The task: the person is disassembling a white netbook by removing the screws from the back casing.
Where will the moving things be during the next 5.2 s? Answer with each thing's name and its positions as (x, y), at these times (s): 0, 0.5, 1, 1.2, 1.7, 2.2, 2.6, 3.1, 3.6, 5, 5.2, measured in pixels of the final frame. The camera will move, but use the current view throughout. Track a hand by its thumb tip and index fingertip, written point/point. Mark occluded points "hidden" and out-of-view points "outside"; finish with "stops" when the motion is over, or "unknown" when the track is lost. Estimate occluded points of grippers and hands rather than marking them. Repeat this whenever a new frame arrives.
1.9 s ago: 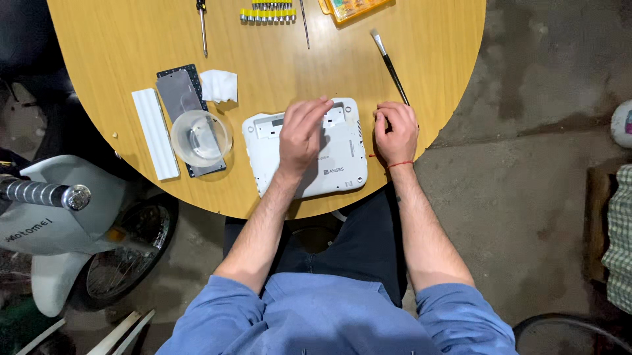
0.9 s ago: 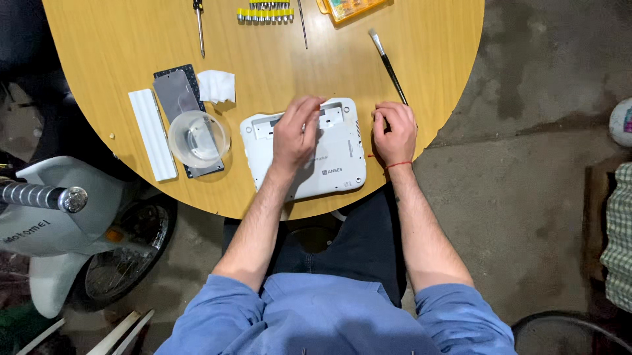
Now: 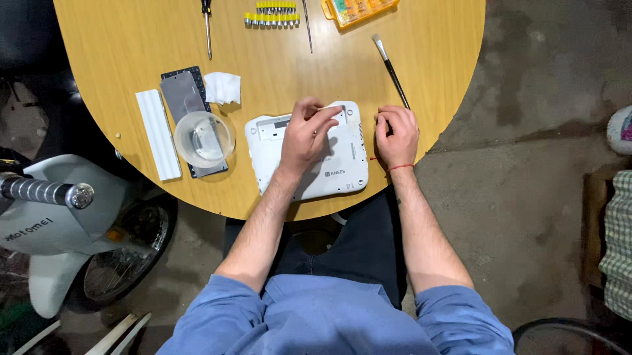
orange-handled precision screwdriver: (318, 128) (324, 119) (326, 113) (326, 111) (317, 111) (287, 135) (296, 156) (329, 154) (343, 147) (296, 149) (297, 148)
clear plastic cup: (204, 140) (204, 140) (204, 140) (204, 140) (204, 140) (204, 140) (204, 140) (204, 143) (221, 141) (269, 159) (269, 159)
left hand: (333, 118)/(339, 106) (321, 113)/(331, 104) (331, 118)/(338, 104) (325, 116)/(335, 108) (313, 112)/(315, 105) (283, 151)/(281, 142) (292, 170)/(289, 161) (237, 165)/(173, 136) (249, 166)/(180, 122) (246, 156)/(247, 134) (246, 158)/(247, 134)
right hand: (381, 115)/(377, 119) (381, 116)/(377, 119) (380, 117)/(377, 120) (380, 117)/(377, 120) (381, 117)/(378, 121) (378, 119)/(373, 121) (318, 162)/(310, 156) (321, 154)/(325, 146) (338, 150)/(342, 142) (296, 153)/(298, 145) (296, 151)/(298, 145)

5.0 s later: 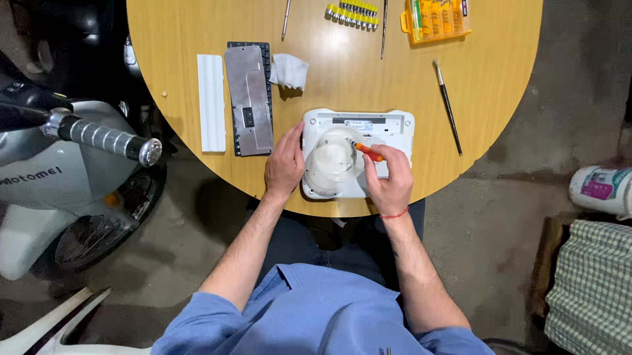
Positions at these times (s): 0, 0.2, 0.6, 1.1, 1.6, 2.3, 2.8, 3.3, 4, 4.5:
orange-handled precision screwdriver: (367, 151) (367, 150) (368, 149) (383, 147) (380, 146) (382, 149) (380, 152) (376, 154) (380, 158) (385, 152)
left hand: (295, 146)/(303, 124) (294, 148)/(303, 125) (293, 148)/(304, 124) (298, 144)/(304, 124) (336, 154)/(333, 138) (345, 151)/(342, 138) (342, 153)/(339, 132) (340, 153)/(339, 129) (339, 148)/(347, 136) (345, 149)/(344, 128)
right hand: (365, 155)/(371, 148) (364, 153)/(370, 148) (367, 152)/(373, 147) (395, 146)/(398, 143) (394, 144)/(393, 142) (394, 148)/(398, 144) (389, 153)/(397, 145) (385, 155)/(393, 147) (378, 159)/(390, 152) (394, 154)/(401, 147)

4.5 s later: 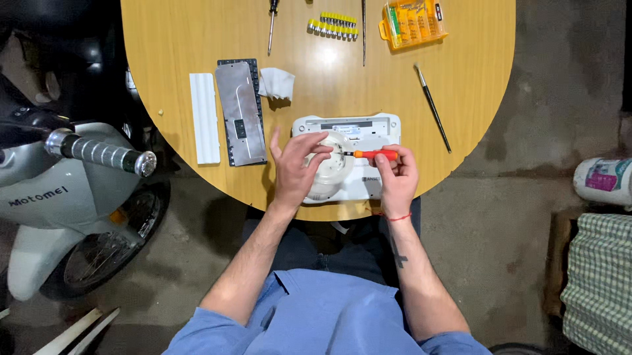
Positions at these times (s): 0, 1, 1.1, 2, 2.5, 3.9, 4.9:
orange-handled precision screwdriver: (371, 155) (364, 157) (363, 157) (355, 160) (358, 157) (358, 158) (358, 163)
left hand: (330, 154)/(327, 134) (330, 156)/(316, 128) (330, 155)/(316, 127) (327, 149)/(310, 128) (327, 149)/(315, 130) (325, 145)/(328, 139) (325, 144)/(328, 142)
right hand: (380, 156)/(386, 148) (373, 158)/(379, 150) (372, 157)/(378, 150) (361, 165)/(368, 159) (365, 162)/(372, 155) (362, 164)/(370, 158) (361, 171)/(368, 168)

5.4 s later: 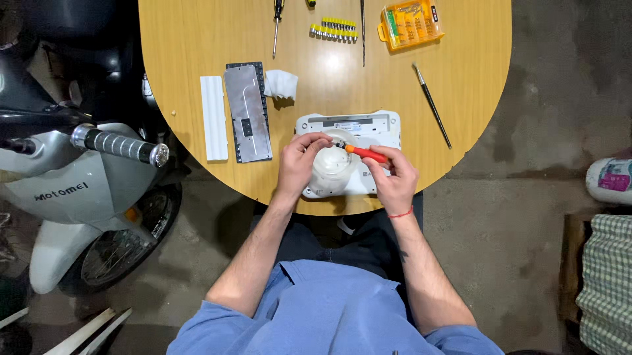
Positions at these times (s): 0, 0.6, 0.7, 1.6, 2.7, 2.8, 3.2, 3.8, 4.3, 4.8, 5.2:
orange-handled precision screwdriver: (361, 152) (362, 151) (362, 151) (375, 149) (371, 150) (370, 150) (368, 153) (363, 154) (364, 153) (361, 152) (362, 148)
clear plastic cup: (333, 158) (332, 157) (332, 156) (285, 133) (257, 126) stops
left hand: (326, 138)/(332, 138) (326, 136)/(331, 131) (325, 136)/(331, 131) (268, 136)/(264, 130) (320, 144)/(322, 138) (330, 146)/(332, 139) (335, 147)/(335, 140) (332, 144)/(333, 144) stops
right hand: (366, 158)/(374, 147) (368, 156)/(373, 146) (369, 156)/(374, 146) (383, 153)/(386, 144) (381, 152)/(380, 146) (380, 153)/(379, 146) (377, 155)/(379, 147) (370, 161)/(377, 149) (370, 160)/(375, 147) (366, 158)/(374, 144) (364, 149)/(370, 141)

